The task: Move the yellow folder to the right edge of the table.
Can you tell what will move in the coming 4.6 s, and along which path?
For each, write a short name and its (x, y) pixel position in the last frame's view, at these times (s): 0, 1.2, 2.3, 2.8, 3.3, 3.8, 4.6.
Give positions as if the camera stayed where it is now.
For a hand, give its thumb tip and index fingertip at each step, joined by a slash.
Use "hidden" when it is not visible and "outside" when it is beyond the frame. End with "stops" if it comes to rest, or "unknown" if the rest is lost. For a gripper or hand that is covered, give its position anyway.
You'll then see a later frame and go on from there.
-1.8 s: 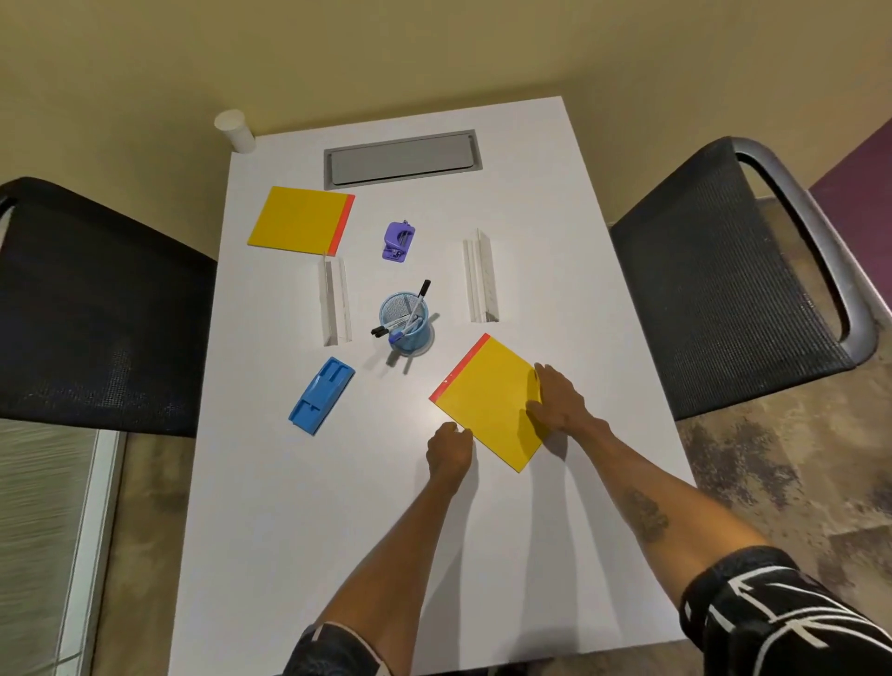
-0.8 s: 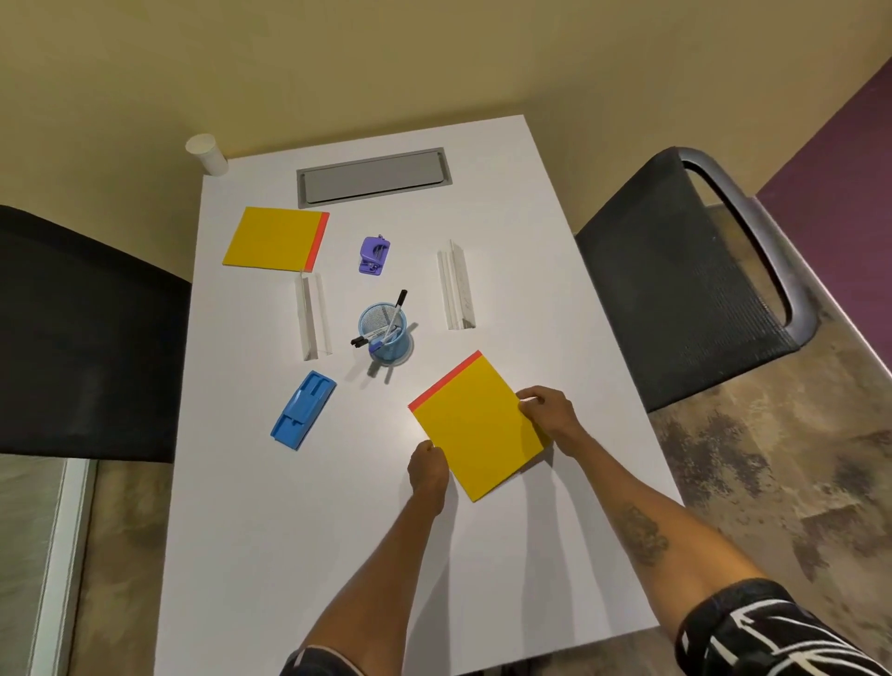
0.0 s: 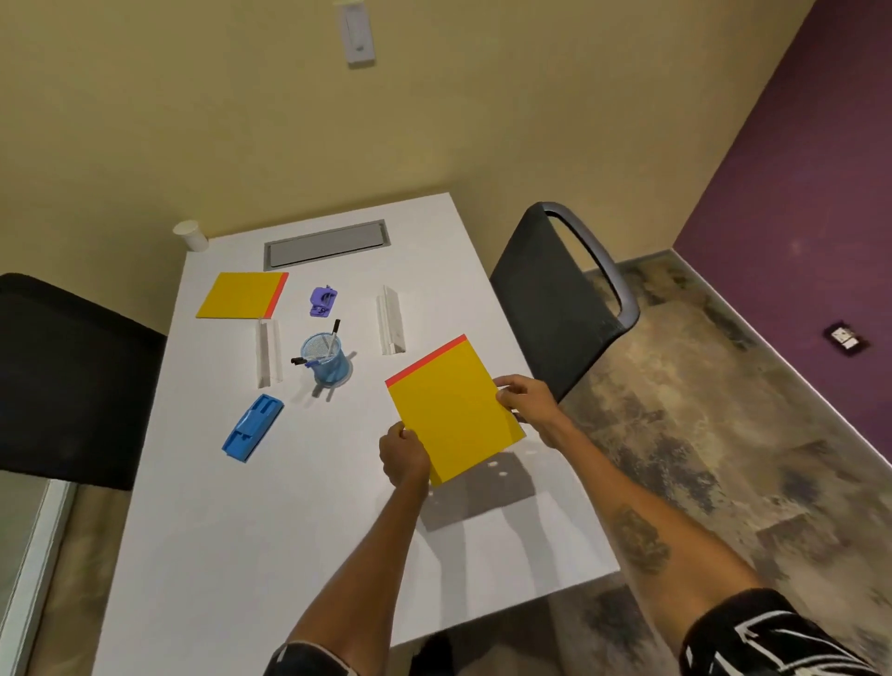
yellow folder with red strip: (453, 408) (615, 285) (564, 165) (528, 148) (462, 145) (420, 159) (394, 184)
left hand: (403, 432)/(404, 425) (559, 296)/(551, 290) (537, 176)/(527, 178) (510, 161)/(500, 165) (451, 160)/(442, 163) (415, 170)/(406, 176) (393, 189)/(387, 195)
right hand: (503, 395)/(496, 387) (676, 278)/(659, 268) (594, 148)/(581, 150) (549, 129)/(537, 133) (478, 125)/(468, 131) (435, 141)/(435, 148) (396, 168)/(399, 163)

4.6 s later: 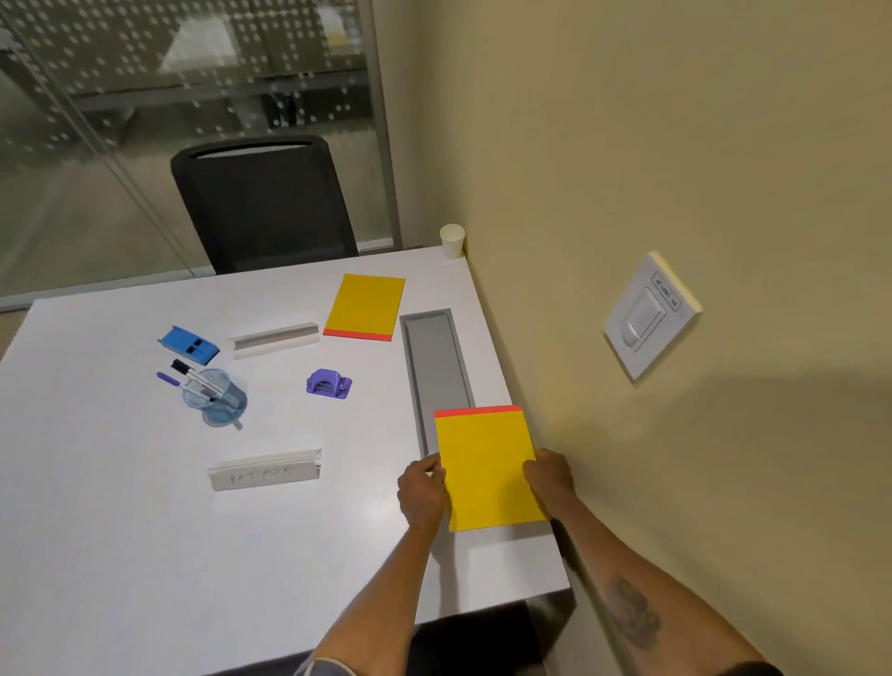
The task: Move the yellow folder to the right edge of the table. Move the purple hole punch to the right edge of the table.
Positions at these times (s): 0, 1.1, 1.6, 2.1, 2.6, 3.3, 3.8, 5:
purple hole punch: (329, 383) (329, 383) (329, 383) (329, 383) (329, 383) (329, 383) (325, 384) (381, 375)
left hand: (439, 465)/(441, 455) (451, 454)/(452, 457) (440, 457)/(447, 452) (425, 441)/(428, 437) (354, 406)/(350, 397) (318, 398)/(312, 403) (317, 394)/(307, 404) (380, 385)/(374, 369)
right hand: (535, 471)/(536, 476) (509, 449)/(523, 444) (509, 449)/(522, 445) (488, 426)/(502, 416) (397, 387)/(408, 373) (346, 367)/(345, 364) (331, 364)/(331, 369) (395, 363)/(392, 370)

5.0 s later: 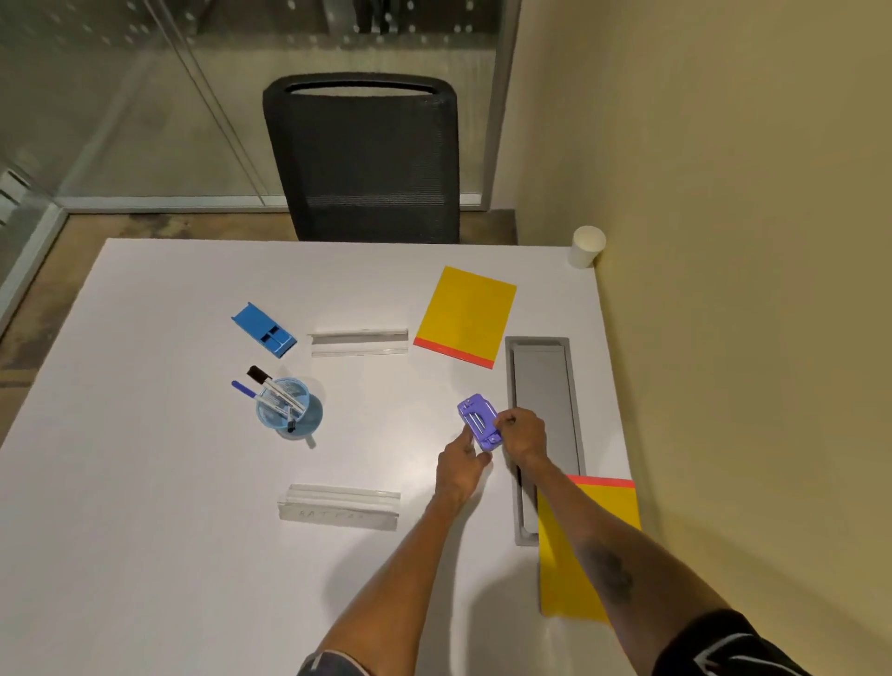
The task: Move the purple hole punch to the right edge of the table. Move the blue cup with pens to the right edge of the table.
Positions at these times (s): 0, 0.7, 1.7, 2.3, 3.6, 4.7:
purple hole punch: (481, 421) (597, 438) (607, 443) stops
left hand: (490, 454)/(480, 424) (590, 476)/(594, 463) (585, 481)/(567, 448) (537, 459)/(524, 430) (250, 474)/(262, 455) (262, 422)/(272, 412)
right hand: (507, 421)/(499, 425) (628, 443)/(619, 448) (632, 453)/(626, 452) (592, 432)/(597, 419) (337, 414)/(332, 409) (310, 374)/(299, 395)

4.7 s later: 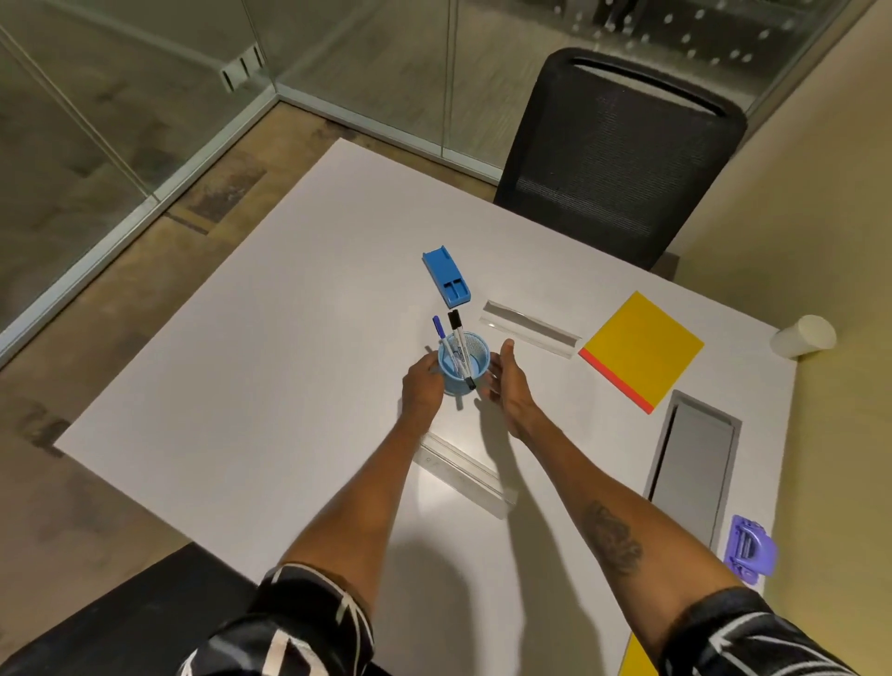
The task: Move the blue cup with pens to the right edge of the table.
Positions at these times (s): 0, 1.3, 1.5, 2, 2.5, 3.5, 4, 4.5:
blue cup with pens: (463, 361) (743, 452) (772, 473) (795, 496) (789, 501) stops
left hand: (446, 366)/(453, 360) (772, 463)/(766, 448) (806, 484)/(805, 471) (819, 507)/(816, 485) (822, 513)/(811, 488) (784, 513)/(764, 483) (725, 524)/(717, 495) (665, 475)/(658, 448)
right hand: (507, 344)/(477, 356) (838, 480)/(779, 457) (867, 502)/(814, 478) outside/(832, 501) (881, 531)/(819, 502) outside/(839, 532) (828, 563)/(807, 559) (738, 508)/(726, 508)

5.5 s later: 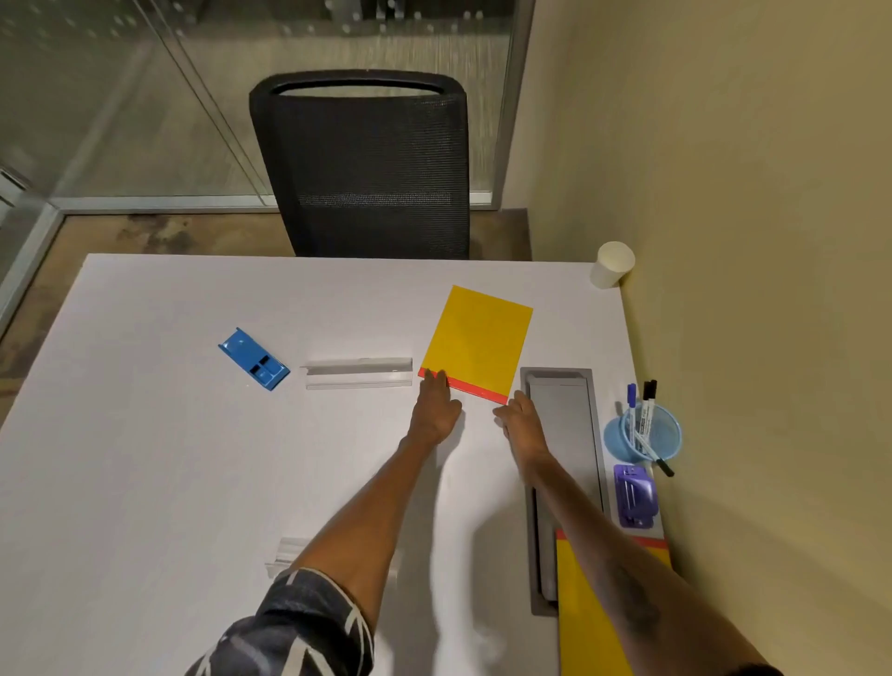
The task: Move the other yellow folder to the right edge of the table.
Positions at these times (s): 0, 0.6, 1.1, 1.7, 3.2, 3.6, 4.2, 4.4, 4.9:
yellow folder with red strip: (478, 343) (479, 342) (480, 341) (488, 338) (527, 486) (548, 535) (602, 594) (616, 604) (619, 625)
left hand: (455, 402)/(442, 377) (468, 401)/(445, 378) (460, 405)/(447, 383) (468, 389)/(459, 368) (473, 495)/(477, 486) (488, 541)/(495, 522) (549, 609)/(547, 581) (562, 616)/(561, 590) (580, 642)/(579, 623)
right hand: (493, 411)/(515, 394) (501, 412)/(498, 404) (510, 398)/(516, 391) (522, 359)/(518, 351) (603, 504)/(589, 490) (629, 551)/(613, 536) (686, 621)/(664, 599) (694, 631)/(675, 616) (685, 647)/(677, 637)

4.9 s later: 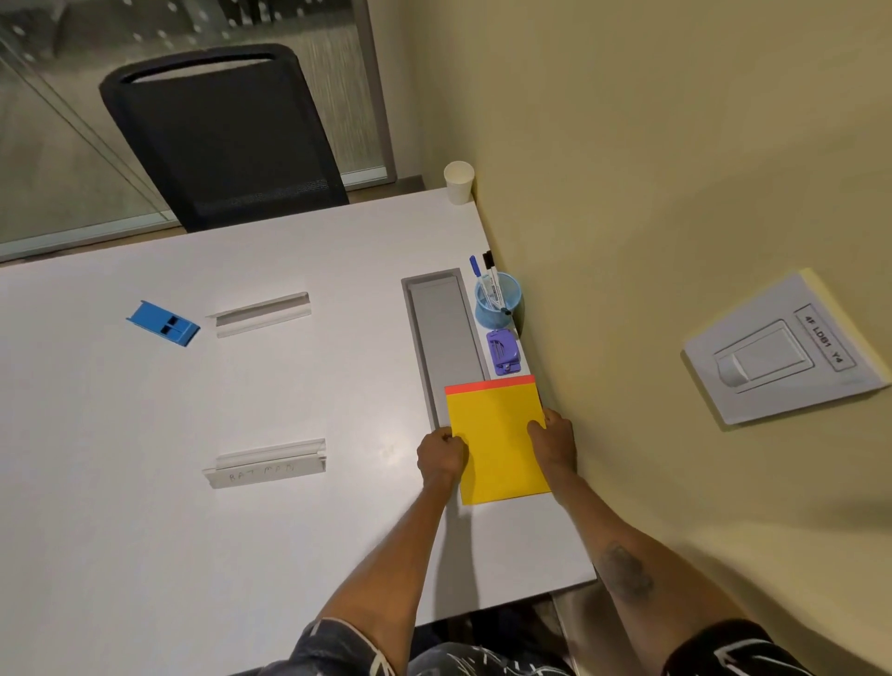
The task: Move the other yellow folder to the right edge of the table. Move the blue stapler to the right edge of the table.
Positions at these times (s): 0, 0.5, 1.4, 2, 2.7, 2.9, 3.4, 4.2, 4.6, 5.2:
left hand: (455, 442)/(458, 435) (467, 441)/(475, 442) (462, 439)/(465, 446) (460, 438)/(463, 444) (383, 382)/(371, 372) (349, 373)/(334, 362) (273, 375)/(251, 366) (239, 396)/(202, 371) (255, 391)/(204, 361) (252, 392)/(213, 361)
right hand: (535, 428)/(532, 426) (533, 423)/(545, 407) (531, 423)/(541, 407) (528, 422)/(541, 407) (428, 374)/(431, 355) (390, 363)/(393, 342) (303, 347)/(304, 326) (206, 344)/(205, 329) (184, 336)/(182, 323) (165, 332)/(166, 314)

